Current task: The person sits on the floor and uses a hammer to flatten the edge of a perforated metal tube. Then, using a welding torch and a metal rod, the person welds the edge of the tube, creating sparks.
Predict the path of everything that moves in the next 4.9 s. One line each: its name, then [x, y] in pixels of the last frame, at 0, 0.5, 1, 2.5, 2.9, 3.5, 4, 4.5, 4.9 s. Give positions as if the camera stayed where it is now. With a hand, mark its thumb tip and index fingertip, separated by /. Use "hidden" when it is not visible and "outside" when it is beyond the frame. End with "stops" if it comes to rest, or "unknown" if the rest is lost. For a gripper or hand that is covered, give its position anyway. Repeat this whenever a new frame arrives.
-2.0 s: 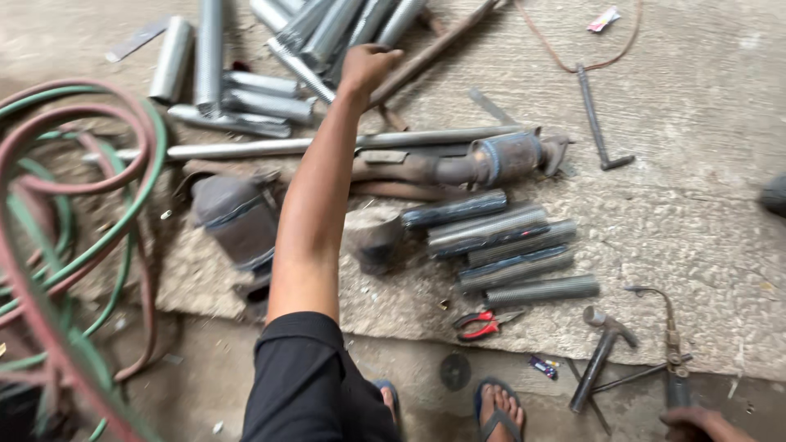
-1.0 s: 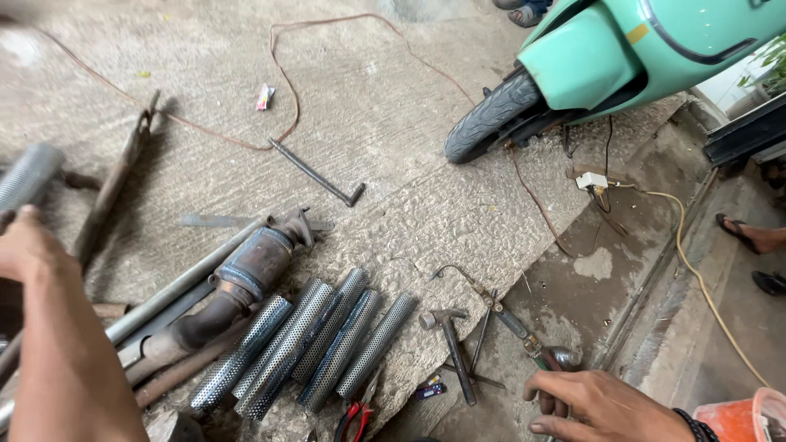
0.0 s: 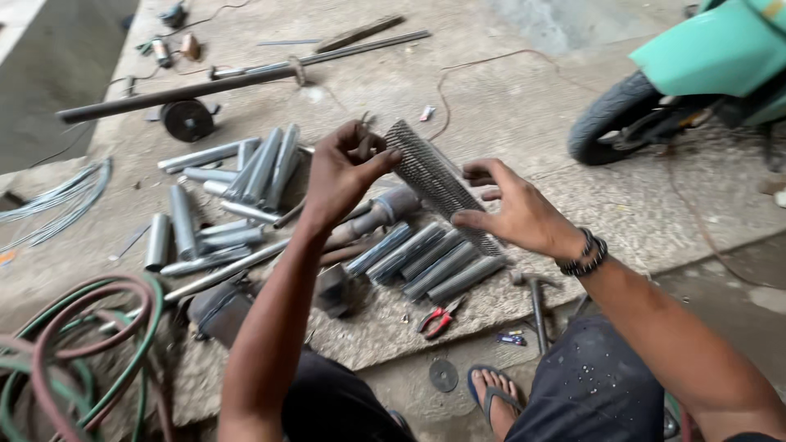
perforated metal tube: [440, 184] [422, 207] [440, 219] [355, 290] [389, 366] [404, 349] [347, 359] [363, 338] [358, 340]
metal hammer: [538, 309] [538, 309] [538, 309] [543, 308] [541, 327] [568, 297] [498, 271] [400, 314] [392, 329]
left hand: [396, 155]/[366, 157] [368, 163]/[350, 161] [388, 213]/[358, 179] [346, 340]/[333, 308] [383, 401]/[372, 373] [397, 378]/[387, 360] [348, 387]/[336, 364] [363, 362]/[350, 338] [359, 363]/[349, 337]
right hand: [451, 222]/[463, 172] [458, 209]/[430, 227] [475, 226]/[462, 223] [540, 318]/[540, 327] [536, 338]/[537, 344] [574, 329]/[582, 328] [511, 301]/[503, 293] [407, 334]/[410, 332] [393, 341]/[408, 348]

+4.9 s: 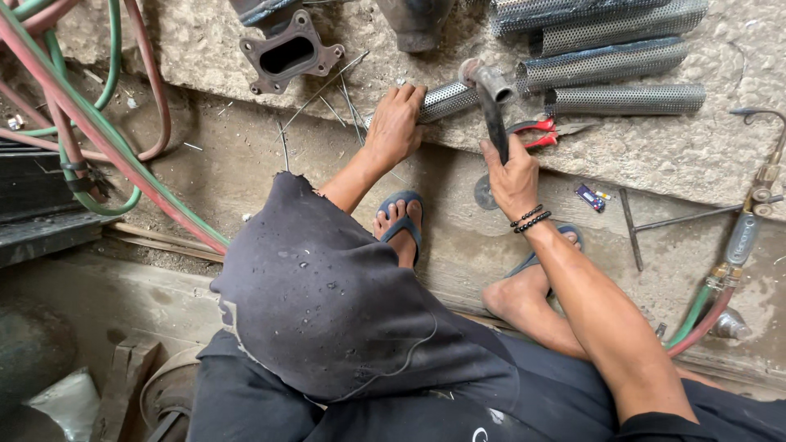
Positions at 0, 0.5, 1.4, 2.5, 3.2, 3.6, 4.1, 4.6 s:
metal hammer: [494, 120] [482, 122] [500, 107] [526, 106] [543, 99] [544, 107] [554, 100] [518, 129]
left hand: [421, 132]/[424, 90] [410, 128]/[422, 88] [418, 128]/[424, 90] [420, 128]/[423, 97] [422, 138]/[418, 105] stops
right hand: [487, 140]/[499, 159] [473, 139]/[491, 155] [489, 128]/[502, 145] [513, 124]/[525, 146] [531, 119]/[545, 141] [535, 126]/[549, 147] [539, 130]/[549, 143] [512, 142]/[522, 152]

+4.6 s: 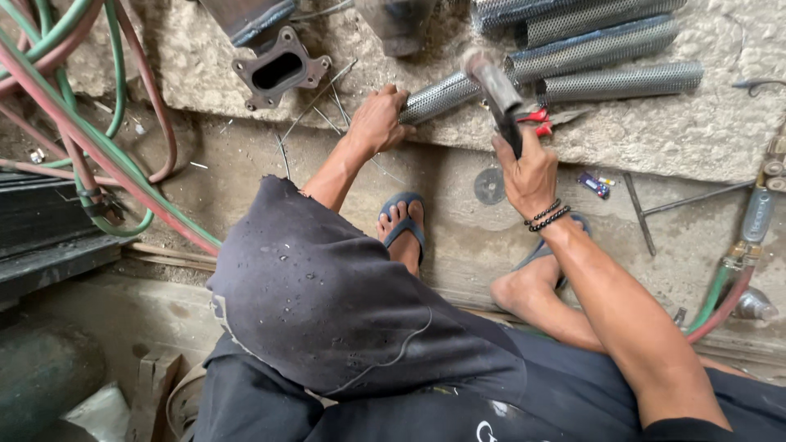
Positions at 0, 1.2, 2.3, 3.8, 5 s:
metal hammer: [505, 118] [530, 124] [470, 107] [525, 94] [484, 106]
left hand: [416, 133]/[406, 104] [414, 129]/[404, 107] [409, 131]/[403, 106] [405, 129]/[405, 107] [399, 132]/[396, 95]
right hand: [499, 132]/[511, 141] [507, 152]/[516, 146] [460, 127]/[476, 140] [515, 120]/[525, 135] [467, 128]/[483, 130]

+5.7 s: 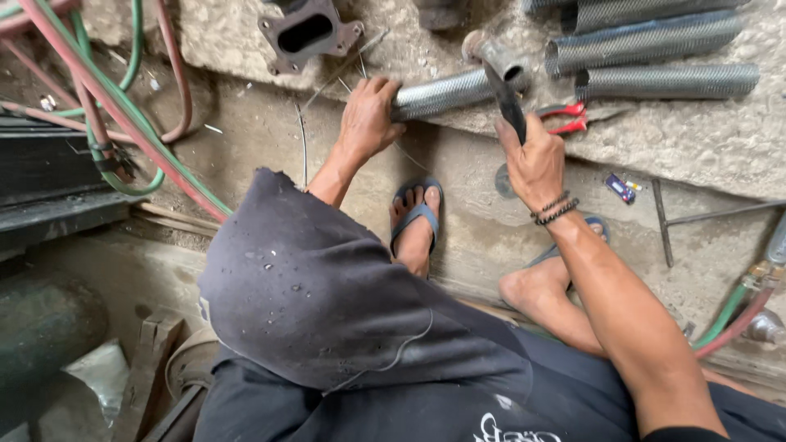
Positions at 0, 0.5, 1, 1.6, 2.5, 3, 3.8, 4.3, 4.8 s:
perforated metal tube: [440, 96] [467, 85] [469, 81] [461, 89] [467, 36] hidden outside outside outside
metal hammer: [506, 98] [502, 111] [498, 116] [539, 95] [508, 209] [539, 240] stops
left hand: [402, 131]/[400, 88] [417, 115]/[414, 86] [419, 117]/[415, 79] [418, 120]/[416, 81] [486, 88]/[466, 29] unknown
right hand: [499, 127]/[519, 146] [495, 138]/[518, 144] [489, 139]/[510, 138] [529, 122]/[537, 134] [502, 206]/[526, 214] outside outside outside outside

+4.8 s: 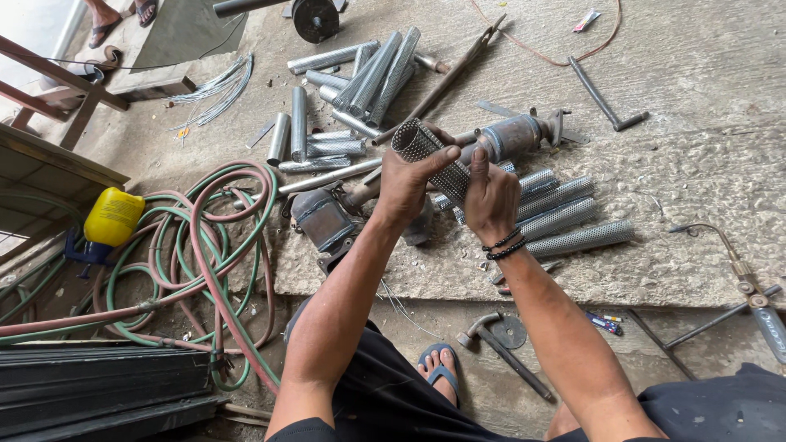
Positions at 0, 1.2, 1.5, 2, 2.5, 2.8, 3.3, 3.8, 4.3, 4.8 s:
perforated metal tube: [440, 169] [454, 143] [445, 203] [520, 240] [552, 297] [551, 313] [560, 234] [563, 189] [538, 209] [529, 204]
left hand: [461, 152]/[441, 128] [484, 129]/[453, 114] [462, 181]/[447, 122] [526, 257]/[524, 224] [549, 336]/[543, 325] [549, 342]/[538, 335] [512, 226]/[496, 149] [477, 203]/[480, 206] [481, 230]/[479, 230] [483, 219]/[478, 213]
right hand: [485, 153]/[469, 189] [484, 136]/[462, 168] [479, 145]/[475, 114] [547, 250]/[547, 244] [565, 325]/[574, 323] [569, 337]/[593, 336] [623, 219]/[620, 221] [661, 171]/[664, 174] [602, 187]/[602, 188] [587, 197]/[586, 198]

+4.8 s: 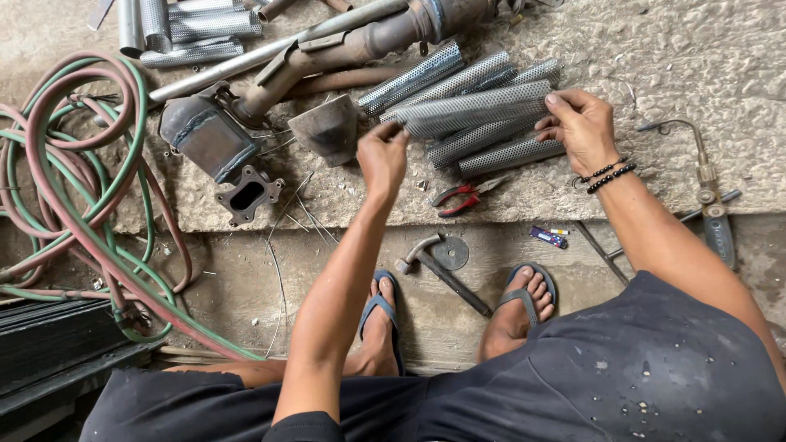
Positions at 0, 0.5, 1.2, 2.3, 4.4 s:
perforated metal tube: [473, 110] [500, 131] [493, 142] [486, 112] [480, 124]
purple lighter: [549, 237] [549, 237] [549, 237] [549, 237] [562, 247]
left hand: [412, 135]/[406, 125] [437, 147]/[432, 135] [427, 148]/[420, 137] [419, 154]/[410, 146] [546, 262]/[556, 254]
right hand: [549, 96]/[547, 97] [571, 123]/[570, 123] [556, 141]/[555, 141] [542, 99]/[538, 84] unknown

